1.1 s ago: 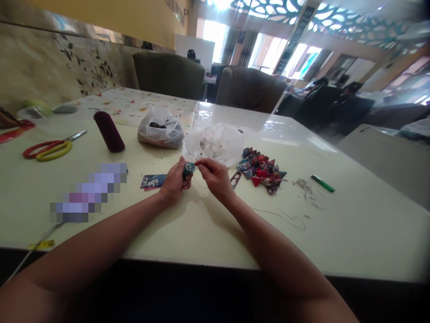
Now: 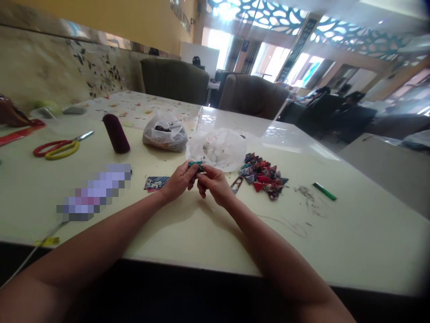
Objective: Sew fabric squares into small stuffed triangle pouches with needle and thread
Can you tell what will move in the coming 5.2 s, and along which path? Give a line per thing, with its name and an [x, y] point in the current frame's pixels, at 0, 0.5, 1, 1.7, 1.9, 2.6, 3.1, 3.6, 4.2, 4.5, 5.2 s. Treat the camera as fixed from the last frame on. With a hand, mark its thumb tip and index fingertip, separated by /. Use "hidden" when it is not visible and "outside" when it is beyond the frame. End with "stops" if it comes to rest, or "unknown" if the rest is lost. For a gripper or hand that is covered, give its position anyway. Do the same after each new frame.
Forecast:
teal patterned fabric pouch: [196, 167] [203, 175] [203, 177] [193, 174] [196, 176] [198, 174] [200, 169] [200, 168] [196, 168] stops
sewing needle with thread: hidden hidden hidden hidden hidden hidden hidden hidden [202, 172] [212, 165] [205, 167]
left hand: [201, 163]/[197, 172] [209, 174]/[200, 184] [204, 169]/[201, 183] [192, 163]/[195, 174] [196, 164]/[198, 176] [200, 165]/[200, 175] [203, 168]/[200, 166] [201, 166]/[199, 164] [198, 163]/[195, 165] stops
right hand: [196, 172]/[194, 173] [203, 175]/[199, 167] [199, 180]/[195, 172] [195, 178]/[193, 178] [196, 175]/[196, 181] [198, 175]/[202, 183] [206, 169]/[205, 168] [204, 172]/[202, 171] [201, 172]/[203, 168] [210, 165]/[214, 169] [205, 167]/[208, 172]

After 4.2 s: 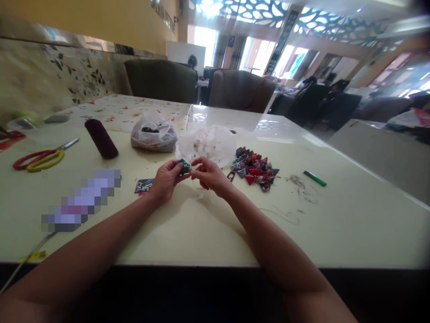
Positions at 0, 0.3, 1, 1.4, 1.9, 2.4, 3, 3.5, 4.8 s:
teal patterned fabric pouch: [185, 167] [182, 167] [183, 168] [193, 177] stops
sewing needle with thread: [191, 170] [200, 163] [193, 165] [199, 179] stops
left hand: [186, 162]/[184, 164] [184, 161]/[182, 163] [185, 163]/[184, 165] [195, 171]/[195, 174] [197, 174]/[199, 177] [190, 175]/[194, 175] [191, 175]/[194, 175] [191, 175]/[194, 175] [197, 173]/[197, 176]
right hand: [190, 170]/[192, 167] [198, 163]/[202, 166] [194, 165]/[197, 170] [197, 180]/[196, 177] [200, 179]/[199, 180] [204, 178]/[199, 177] [201, 179]/[196, 176] [203, 179]/[195, 175] [201, 181]/[199, 184]

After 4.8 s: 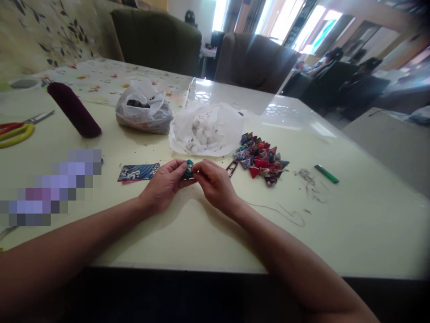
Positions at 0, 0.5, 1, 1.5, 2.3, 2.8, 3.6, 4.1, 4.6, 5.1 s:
teal patterned fabric pouch: [188, 170] [195, 170] [196, 176] [202, 177] [197, 176] [198, 177] [194, 180] [196, 170] [189, 166] [188, 175]
left hand: [191, 163]/[191, 166] [190, 163]/[191, 158] [193, 170]/[197, 168] [193, 172]/[197, 172] [192, 169]/[196, 164] [194, 172]/[196, 171] [191, 177]/[190, 179] [194, 174]/[195, 159] [187, 161]/[193, 159] [192, 163]/[195, 170]
right hand: [196, 172]/[193, 177] [205, 171]/[204, 171] [206, 175]/[204, 176] [206, 173]/[206, 173] [204, 173]/[205, 173] [203, 171]/[204, 173] [202, 175]/[204, 181] [202, 169]/[205, 176] [199, 168]/[197, 169] [193, 175]/[192, 171]

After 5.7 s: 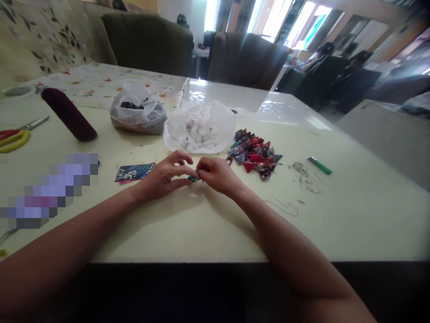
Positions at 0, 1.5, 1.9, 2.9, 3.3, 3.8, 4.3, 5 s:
left hand: [191, 179]/[196, 177] [188, 171]/[185, 173] [188, 174]/[182, 177] [186, 173]/[184, 178] [188, 174]/[186, 179] [187, 175]/[184, 181] [184, 174]/[188, 174] [188, 175]/[187, 179]
right hand: [201, 172]/[200, 177] [193, 172]/[191, 174] [194, 171]/[198, 178] [196, 176]/[194, 180] [196, 176]/[195, 179] [196, 176]/[196, 179] [196, 174]/[195, 178] [199, 172]/[194, 174]

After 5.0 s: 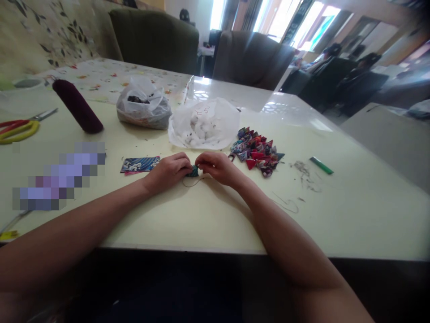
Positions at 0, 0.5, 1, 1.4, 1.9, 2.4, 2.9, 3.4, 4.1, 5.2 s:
teal patterned fabric pouch: [193, 171] [193, 171] [193, 172] [193, 172] [194, 174] [194, 173] [193, 170] [193, 169] [194, 171] [190, 161]
left hand: [192, 169]/[190, 172] [192, 169]/[190, 173] [191, 168]/[190, 173] [191, 169]/[190, 173] [192, 171]/[191, 175] [192, 168]/[191, 173] [191, 168]/[187, 170] [191, 166]/[186, 167] [192, 166]/[190, 169] [190, 155]/[186, 157]
right hand: [202, 167]/[198, 168] [203, 166]/[199, 168] [202, 167]/[196, 167] [201, 168]/[194, 170] [200, 172]/[197, 175] [200, 170]/[201, 174] [200, 167]/[203, 172] [204, 168]/[204, 170] [196, 168]/[197, 171] [198, 157]/[200, 162]

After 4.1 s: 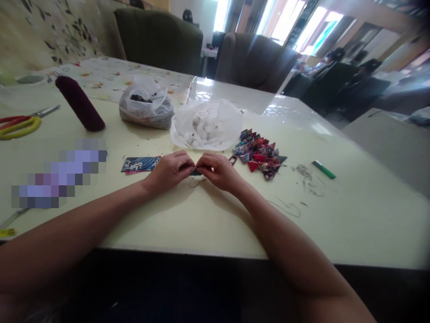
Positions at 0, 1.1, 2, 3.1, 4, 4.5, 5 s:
teal patterned fabric pouch: [196, 171] [192, 161] [194, 158] [192, 159] [195, 163] stops
left hand: [194, 167]/[192, 170] [193, 155]/[188, 158] [193, 155]/[194, 153] [195, 157]/[195, 154] [199, 165]/[197, 157] [200, 167]/[197, 158] [199, 168]/[195, 160]
right hand: [198, 168]/[199, 172] [200, 157]/[203, 163] [200, 157]/[200, 156] [199, 159]/[193, 160] [200, 161]/[201, 166] stops

